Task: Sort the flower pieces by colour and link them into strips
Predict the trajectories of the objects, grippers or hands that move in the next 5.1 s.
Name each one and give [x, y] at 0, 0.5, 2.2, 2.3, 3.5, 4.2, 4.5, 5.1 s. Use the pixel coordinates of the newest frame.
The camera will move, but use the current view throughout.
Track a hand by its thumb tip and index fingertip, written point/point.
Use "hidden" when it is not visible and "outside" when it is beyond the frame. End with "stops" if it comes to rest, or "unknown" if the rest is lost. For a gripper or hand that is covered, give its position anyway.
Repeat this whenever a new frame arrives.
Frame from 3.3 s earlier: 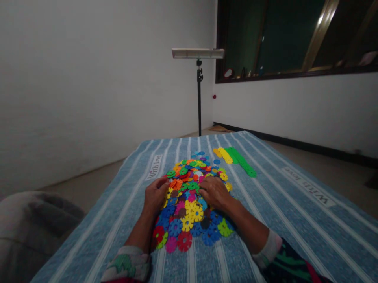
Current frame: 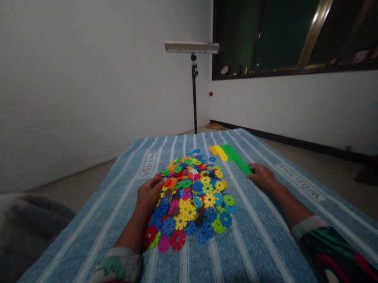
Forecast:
right hand: [248, 175]/[247, 166] [246, 173]/[247, 169] [251, 171]/[247, 173] [253, 172]/[249, 174] [251, 177]/[249, 171] [200, 187]/[201, 185] [200, 189]/[203, 187] [197, 191]/[205, 189]

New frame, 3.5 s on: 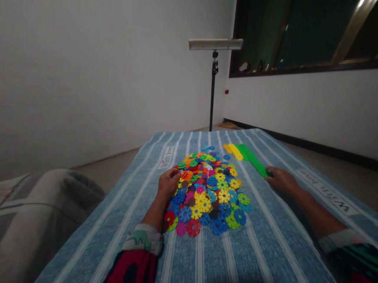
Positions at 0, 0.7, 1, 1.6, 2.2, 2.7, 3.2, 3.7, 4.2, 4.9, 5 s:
green flower piece: hidden hidden hidden hidden [208, 182] [226, 175] [270, 170] [267, 172] [267, 174] [267, 177] [267, 177]
right hand: [267, 178]/[265, 172] [213, 181]/[214, 179] [214, 183]/[217, 181] [211, 185]/[220, 184] [211, 190]/[213, 188] [227, 175]/[229, 176] [271, 168]/[270, 171] [267, 172]/[267, 167] [265, 177]/[268, 170] [195, 184]/[197, 183] [193, 184]/[196, 183]

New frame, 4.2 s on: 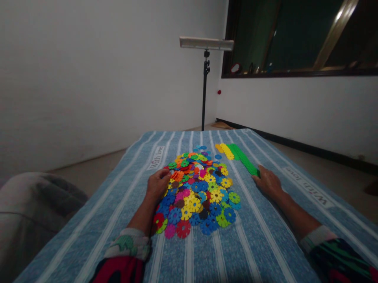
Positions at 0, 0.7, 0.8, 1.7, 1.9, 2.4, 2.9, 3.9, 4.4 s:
green flower piece: hidden [184, 183] [184, 183] [258, 168] [261, 172] [258, 173] [255, 173] stops
right hand: [254, 176]/[258, 169] [186, 185]/[188, 184] [184, 185]/[187, 184] [258, 167]/[256, 171] [262, 170]/[260, 174] [256, 176]/[257, 167] [254, 177]/[255, 169] [252, 175]/[252, 167] [236, 184]/[233, 185]

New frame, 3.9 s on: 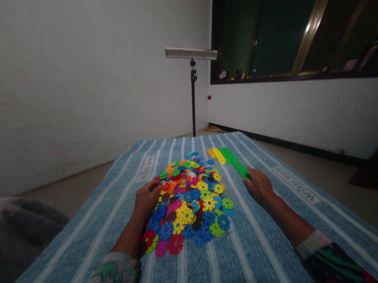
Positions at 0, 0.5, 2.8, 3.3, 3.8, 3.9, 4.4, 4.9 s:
right hand: [245, 179]/[244, 171] [229, 190]/[226, 191] [220, 160]/[216, 164] [221, 162]/[218, 167] [221, 165]/[218, 171] [221, 166]/[218, 172] [223, 171]/[219, 176] [224, 179]/[221, 181]

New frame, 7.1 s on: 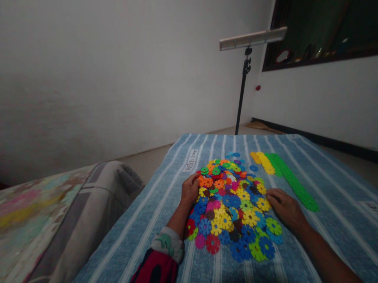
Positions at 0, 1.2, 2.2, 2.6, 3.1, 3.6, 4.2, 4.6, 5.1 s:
right hand: [268, 196]/[265, 197] [267, 194]/[264, 197] [269, 194]/[265, 196] [270, 193]/[266, 196] [270, 194]/[267, 196] [267, 204]/[264, 203] [259, 217]/[254, 210] [247, 217]/[244, 209] [248, 229]/[249, 218]

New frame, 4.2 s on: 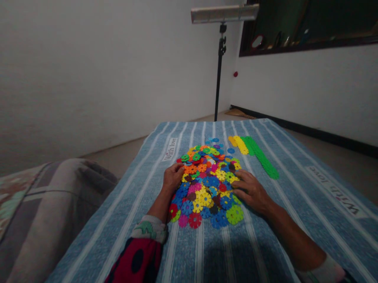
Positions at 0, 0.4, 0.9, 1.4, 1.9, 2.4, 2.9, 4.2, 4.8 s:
green flower piece: hidden hidden hidden hidden [224, 201] [250, 186] [273, 174] [262, 175] [272, 176]
right hand: [234, 193]/[230, 188] [224, 195]/[222, 189] [225, 205]/[226, 196] [222, 203]/[225, 197] [221, 205]/[220, 197] [223, 201]/[220, 198] [276, 175]/[271, 177] [261, 179]/[261, 174] [276, 176]/[278, 179]

